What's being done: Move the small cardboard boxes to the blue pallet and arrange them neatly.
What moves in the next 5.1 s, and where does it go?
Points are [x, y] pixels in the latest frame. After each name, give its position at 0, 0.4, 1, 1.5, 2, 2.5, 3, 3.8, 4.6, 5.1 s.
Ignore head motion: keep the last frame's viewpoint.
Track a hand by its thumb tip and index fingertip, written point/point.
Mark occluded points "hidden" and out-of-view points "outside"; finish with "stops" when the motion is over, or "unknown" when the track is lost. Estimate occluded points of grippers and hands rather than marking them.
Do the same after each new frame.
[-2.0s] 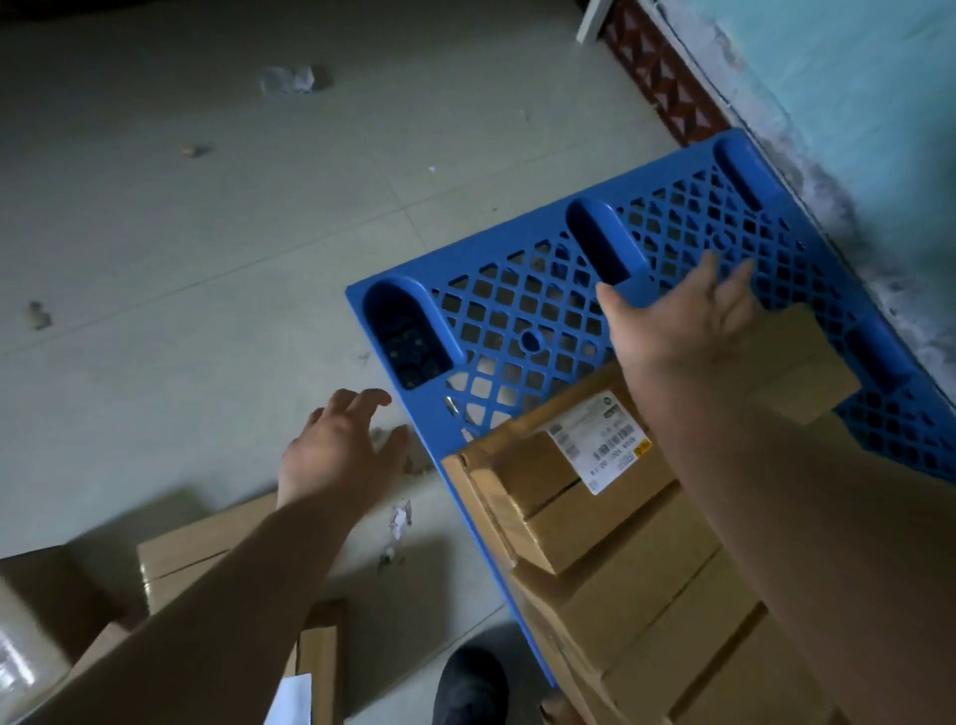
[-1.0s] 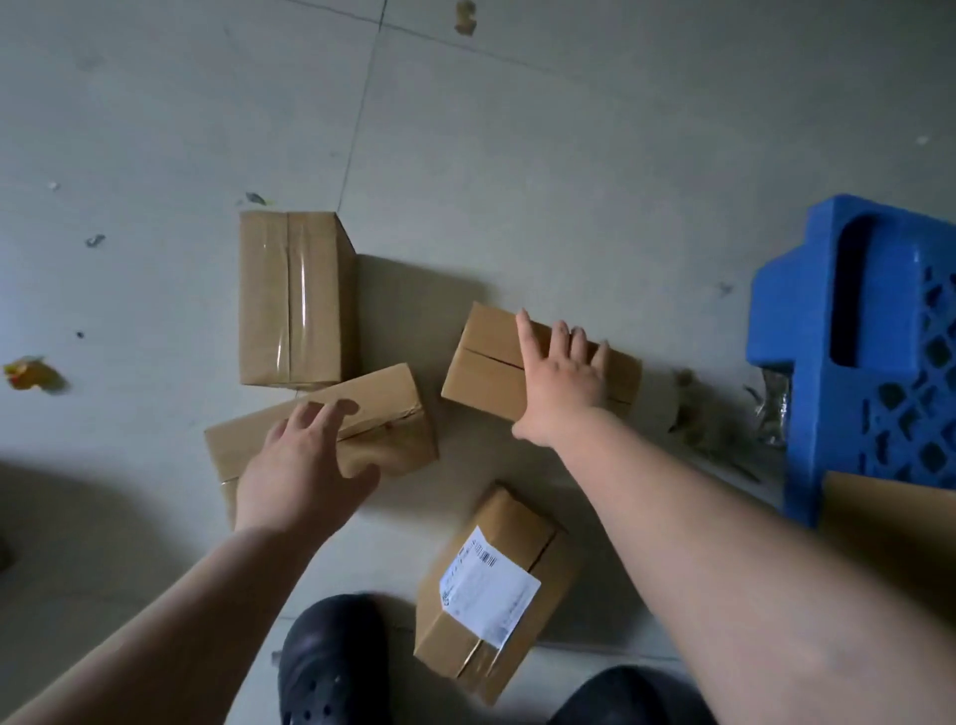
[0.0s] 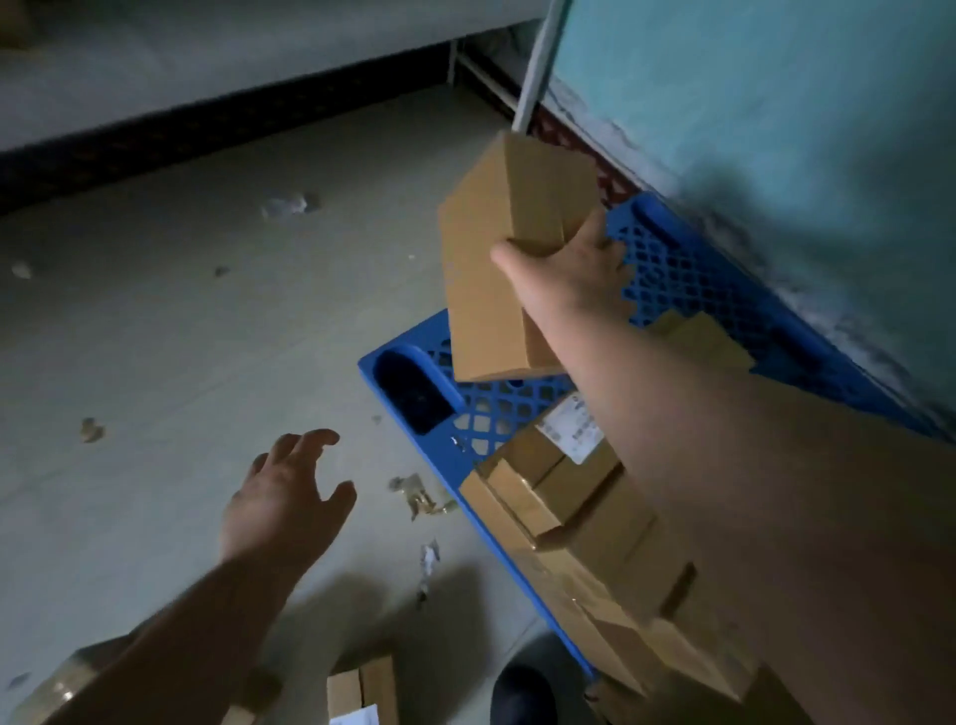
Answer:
small plain cardboard box: [515, 254] [861, 301] [740, 428] [755, 433] [739, 432] stops
small cardboard box with white top label: [363, 697] [363, 697] [363, 697] [363, 697] [363, 697] [363, 697] [373, 723] [433, 490] outside [810, 506]
left hand: [350, 473]/[336, 423] [584, 434]/[573, 391] [625, 488]/[594, 422] [591, 495]/[574, 431] [327, 612]/[304, 564] outside outside [346, 702]/[325, 627] [691, 536]/[680, 469] [670, 542]/[643, 494]
right hand: [498, 243]/[590, 207] [863, 269]/outside [722, 413]/[800, 441] [703, 388]/[779, 385] [401, 511]/[429, 442] outside/[355, 685] outside/[393, 669] [396, 512]/[493, 426] [929, 458]/outside [771, 484]/[845, 502]

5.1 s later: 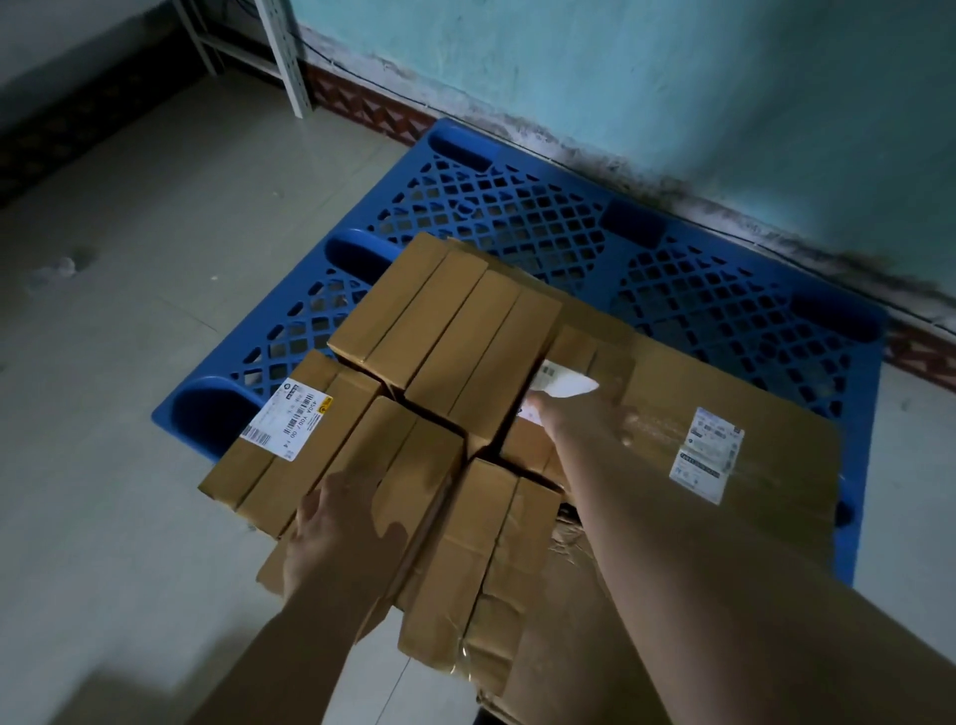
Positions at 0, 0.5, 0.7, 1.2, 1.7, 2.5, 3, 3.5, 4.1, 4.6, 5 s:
small cardboard box with long side label: outside outside outside outside outside outside outside outside [90, 687] [816, 417] [788, 421]
small cardboard box with clear tape: outside outside outside outside outside outside outside outside outside [551, 491] [612, 589]
left hand: [390, 511]/[356, 468] [352, 514]/[340, 459] [267, 558]/[248, 499] outside outside outside outside outside outside outside/[510, 552] outside/[633, 617]
right hand: [529, 395]/[615, 382] [533, 395]/[592, 355] [455, 379]/[502, 343] outside outside outside outside outside outside/[200, 648] [803, 479]/outside [783, 456]/[884, 439]

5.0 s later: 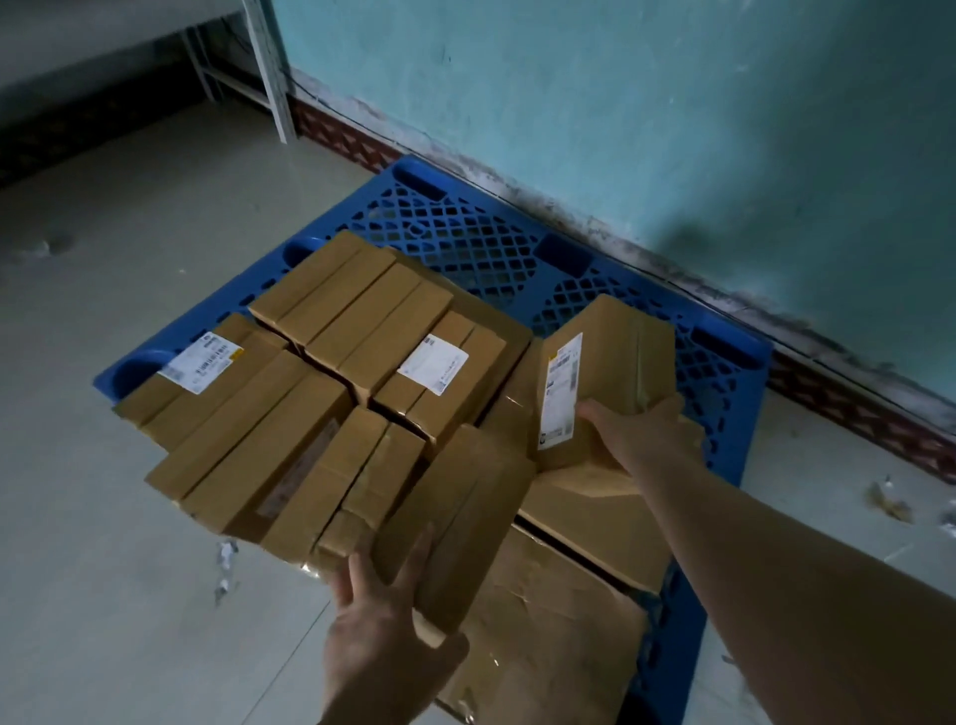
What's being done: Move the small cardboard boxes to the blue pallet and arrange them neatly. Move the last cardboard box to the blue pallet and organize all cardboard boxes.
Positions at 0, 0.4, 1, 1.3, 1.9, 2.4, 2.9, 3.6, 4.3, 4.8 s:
small cardboard box with long side label: [605, 389] [584, 398] [522, 402] [549, 410] [523, 401] stops
small cardboard box with clear tape: [456, 520] [464, 516] [473, 554] [571, 554] [612, 489] [578, 443] [567, 430] hidden hidden hidden
left hand: [478, 624]/[435, 508] [488, 604]/[455, 505] [508, 639]/[471, 537] [610, 653]/[571, 537] [656, 549]/[617, 462] [573, 502]/[557, 448] [497, 489]/[483, 430] outside unknown
right hand: [578, 403]/[665, 401] [552, 410]/[624, 408] [477, 416]/[561, 392] [547, 395]/[597, 364] [570, 412]/[580, 393] [549, 457]/[627, 418] [480, 425]/[548, 368] outside outside outside

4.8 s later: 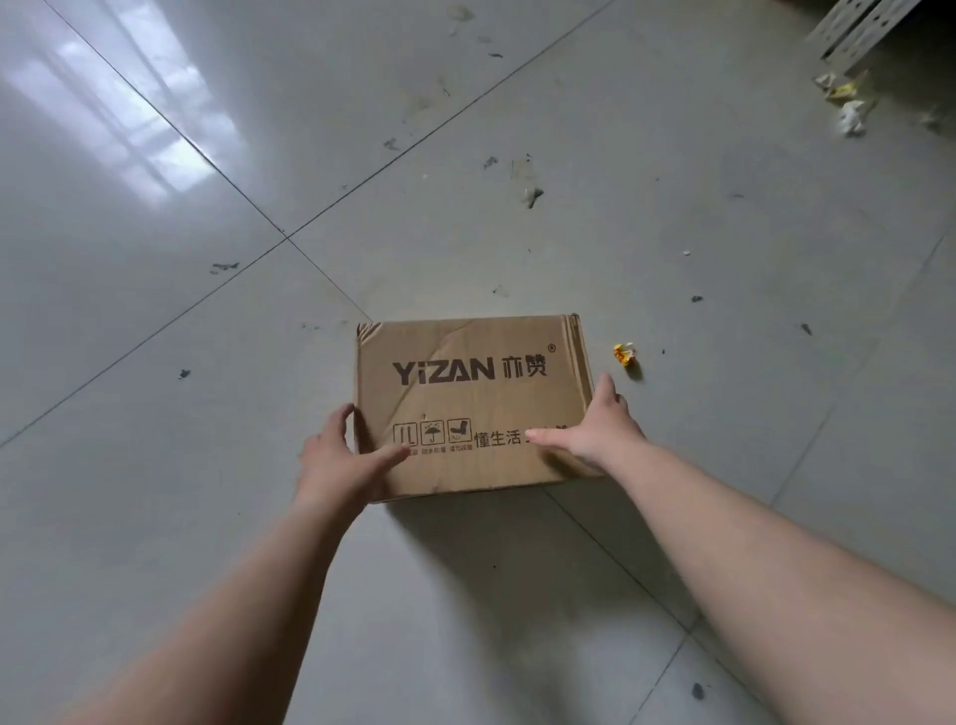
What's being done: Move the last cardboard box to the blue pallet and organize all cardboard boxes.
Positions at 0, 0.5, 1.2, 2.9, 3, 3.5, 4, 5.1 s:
YiZAN printed cardboard box: [475, 404] [520, 377] hidden hidden hidden hidden hidden hidden
left hand: [403, 446]/[351, 398] [455, 440]/[405, 371] unknown
right hand: [523, 430]/[605, 368] [580, 410]/[655, 364] unknown

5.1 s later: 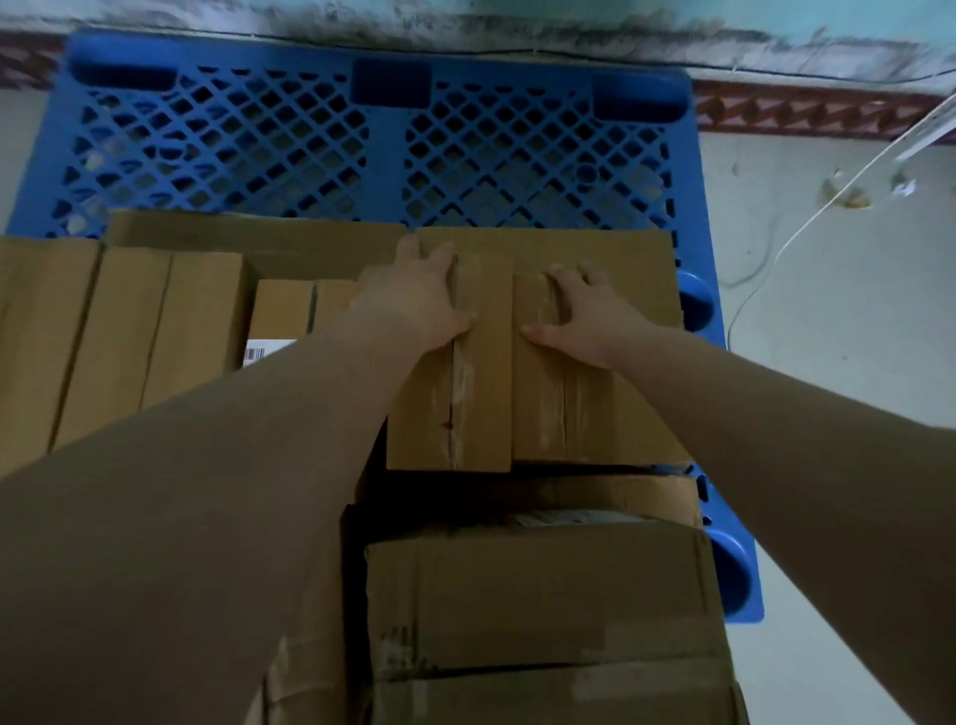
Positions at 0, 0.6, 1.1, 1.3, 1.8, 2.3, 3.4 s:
small cardboard box with long side label: [453, 362] [454, 402] [456, 373] stops
left hand: [475, 311]/[448, 242] [478, 399]/[473, 319] [488, 467]/[492, 357] [484, 451]/[485, 353] [219, 415]/[182, 345] [52, 377]/outside [1, 591]/outside
right hand: [518, 326]/[549, 263] [460, 636]/[482, 418] outside/[461, 573] outside/[459, 565] [236, 530]/[241, 394] [169, 514]/[222, 368] outside

